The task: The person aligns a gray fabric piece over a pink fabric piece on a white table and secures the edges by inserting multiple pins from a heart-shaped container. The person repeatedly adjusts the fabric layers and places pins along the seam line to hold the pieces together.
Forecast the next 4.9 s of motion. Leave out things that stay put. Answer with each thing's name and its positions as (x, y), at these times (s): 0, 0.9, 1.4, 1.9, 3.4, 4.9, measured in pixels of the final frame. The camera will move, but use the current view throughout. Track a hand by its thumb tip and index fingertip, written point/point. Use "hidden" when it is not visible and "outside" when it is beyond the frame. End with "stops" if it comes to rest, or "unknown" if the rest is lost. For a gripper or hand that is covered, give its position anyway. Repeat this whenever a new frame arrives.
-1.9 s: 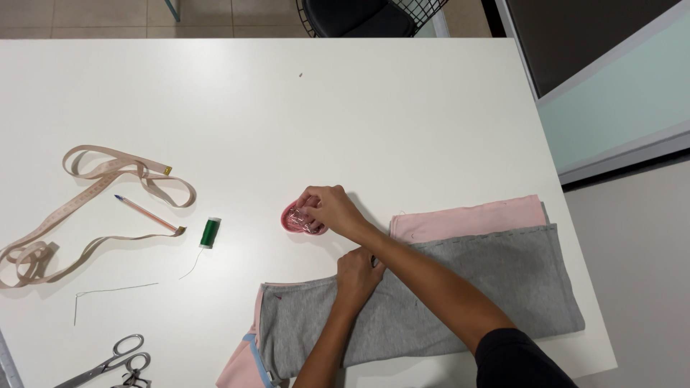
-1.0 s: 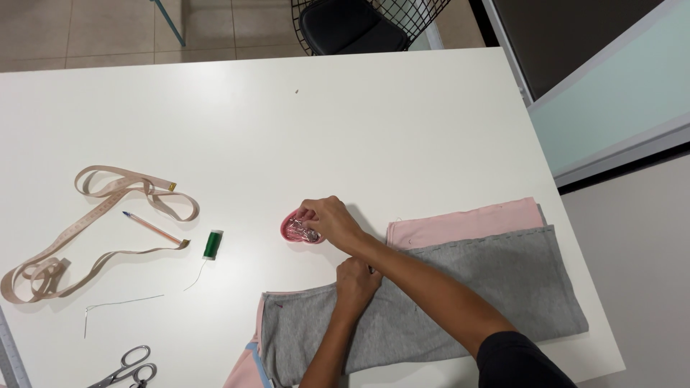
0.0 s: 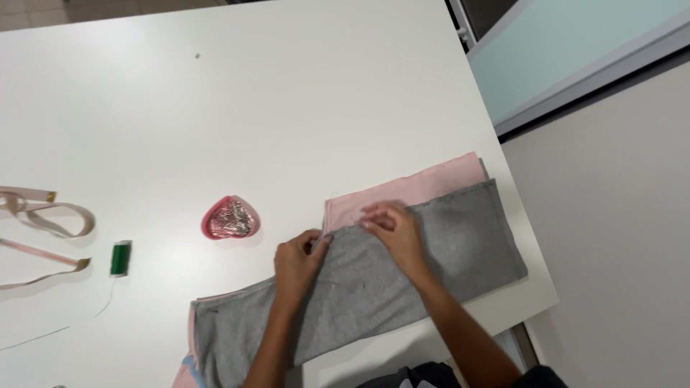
left hand: (329, 242)/(325, 238) (337, 248)/(327, 240) (322, 241)/(318, 224) (319, 244)/(314, 229) (318, 248)/(312, 236) (321, 243)/(312, 241)
right hand: (359, 225)/(363, 216) (350, 241)/(349, 237) (349, 232)/(350, 226) (330, 237)/(328, 233) (328, 241)/(327, 232) (341, 263)/(344, 259)

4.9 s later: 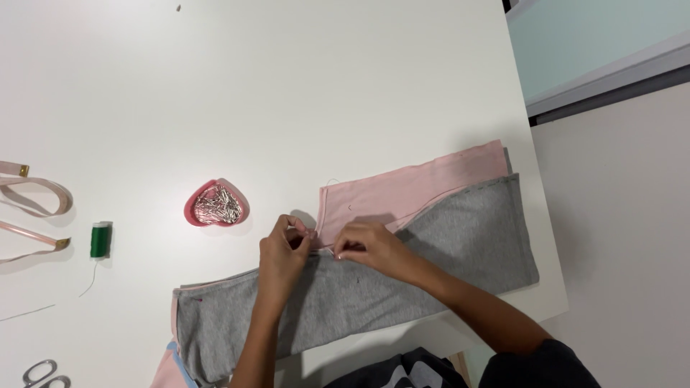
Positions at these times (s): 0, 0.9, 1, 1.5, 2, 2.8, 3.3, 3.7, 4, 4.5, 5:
silver straight pin: hidden hidden hidden hidden hidden hidden hidden hidden hidden (215, 205) (348, 214)
left hand: (314, 235)/(304, 231) (315, 241)/(315, 239) (313, 238)/(312, 237) (314, 237)/(306, 231) (306, 234)/(307, 225) (323, 248)/(313, 222) (326, 236)/(312, 218) (321, 224)/(305, 225) (314, 225)/(302, 226) (317, 230)/(313, 232) (327, 231)/(318, 217)
right hand: (334, 258)/(337, 255) (328, 238)/(331, 235) (328, 240)/(330, 235) (326, 239)/(329, 230) (324, 262)/(332, 236) (325, 237)/(323, 227) (325, 230)/(317, 222) (246, 200)/(247, 193) (226, 205)/(218, 195) (214, 210)/(215, 204) (353, 214)/(357, 204)

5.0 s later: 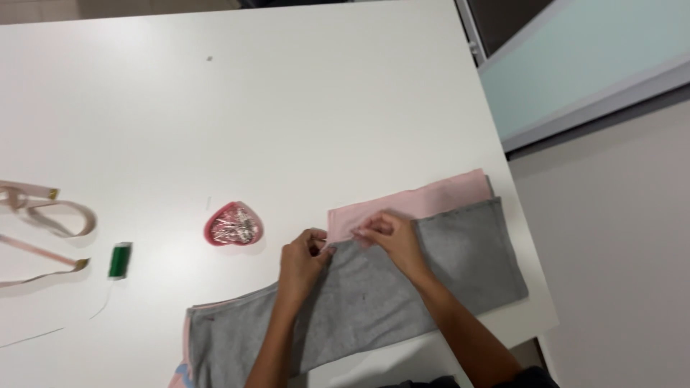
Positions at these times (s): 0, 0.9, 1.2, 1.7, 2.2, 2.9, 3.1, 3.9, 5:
gray and pink layered fabric: (358, 287) (364, 287) (365, 287) (365, 287) (370, 287) (372, 273) (369, 265) (411, 242) (477, 297)
silver straight pin: (354, 233) (349, 255) (345, 253) (341, 256) hidden hidden hidden hidden hidden
left hand: (333, 251)/(325, 238) (338, 248)/(335, 244) (342, 253)/(337, 249) (342, 242)/(328, 234) (345, 241)/(335, 231) (370, 281)/(373, 246) (360, 291)/(364, 252) (408, 321)/(428, 290) (416, 310)/(398, 292)
right hand: (358, 233)/(361, 224) (348, 261)/(351, 262) (345, 258)/(348, 260) (347, 260)/(349, 259) (373, 260)/(381, 250) (448, 248)/(469, 223) (448, 237)/(466, 210) (372, 217)/(380, 180) (486, 267)/(480, 240)

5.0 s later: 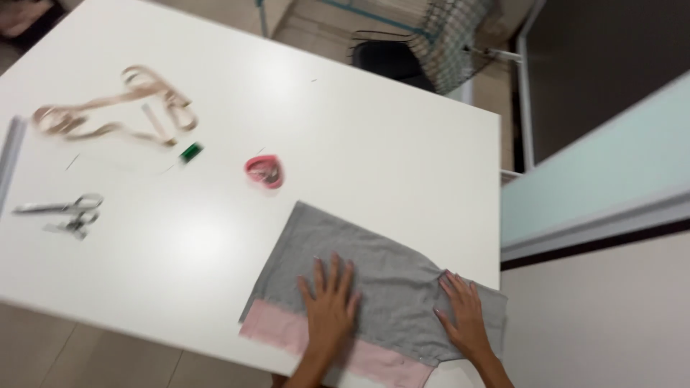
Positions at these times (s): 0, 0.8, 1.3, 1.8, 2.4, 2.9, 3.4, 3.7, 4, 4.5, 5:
gray and pink layered fabric: (415, 310) (310, 282) (301, 279) (295, 277) (303, 272) (296, 273) (291, 271) (289, 272) (286, 272) (284, 274) (292, 277)
left hand: (359, 292)/(351, 260) (125, 263)/(119, 255) (151, 278)/(134, 272) (149, 275)/(145, 271) (134, 269)/(136, 276) (127, 269)/(128, 279) (142, 264)/(129, 266) (139, 262)/(134, 268) (131, 263)/(122, 264) (131, 259)/(126, 272) (130, 260)/(126, 271)
right hand: (439, 305)/(443, 278) (255, 275)/(259, 252) (188, 238)/(188, 237) (170, 231)/(156, 227) (197, 192)/(200, 189) (184, 185)/(194, 185) (153, 231)/(154, 228) (147, 258)/(145, 237) (143, 264)/(140, 241) (144, 261)/(137, 241) (261, 200)/(274, 190)

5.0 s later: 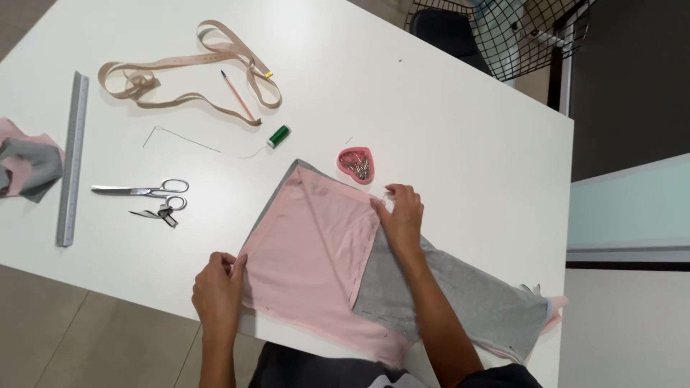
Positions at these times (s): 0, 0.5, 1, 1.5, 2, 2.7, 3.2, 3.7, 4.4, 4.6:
gray and pink layered fabric: (394, 279) (403, 279) (400, 282) (398, 282) (395, 283) (384, 288) (399, 293) (396, 286) stops
right hand: (371, 201)/(382, 191) (319, 226)/(330, 216) (278, 251)/(276, 245) (262, 268)/(255, 266) (267, 267)/(252, 265) (399, 309)/(402, 277) (392, 196)/(392, 197) (360, 165)/(363, 167) (367, 163)/(362, 162) (370, 164)/(364, 160)

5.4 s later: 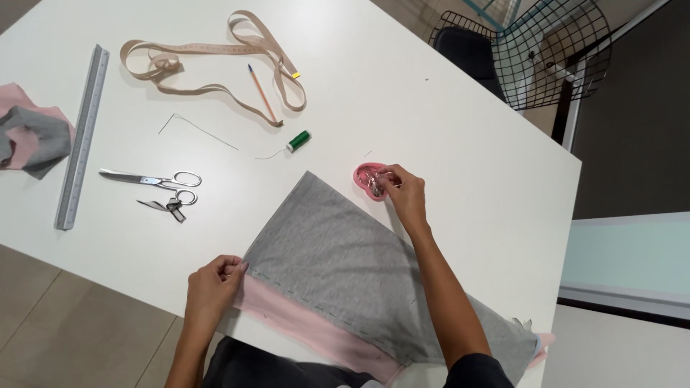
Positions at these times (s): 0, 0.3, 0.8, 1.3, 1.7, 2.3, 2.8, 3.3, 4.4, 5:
silver straight pin: (379, 177) (331, 229) (336, 233) (253, 257) (254, 257) (251, 263) (251, 262) (246, 269) stops
left hand: (244, 266)/(245, 271) (245, 267)/(245, 270) (245, 270)/(243, 268) (244, 270)/(244, 266) (244, 271)/(244, 268) (247, 272)/(245, 266) (246, 273)/(252, 263) (246, 273)/(249, 265) (248, 298)/(250, 287) (278, 288)/(273, 285)
right hand: (379, 183)/(375, 178) (333, 230)/(332, 229) (337, 231)/(336, 230) (256, 255)/(257, 252) (257, 256)/(260, 255) (256, 258)/(260, 257) (256, 258)/(258, 255) (272, 259)/(269, 251) (350, 216)/(351, 211) (369, 175)/(363, 176)

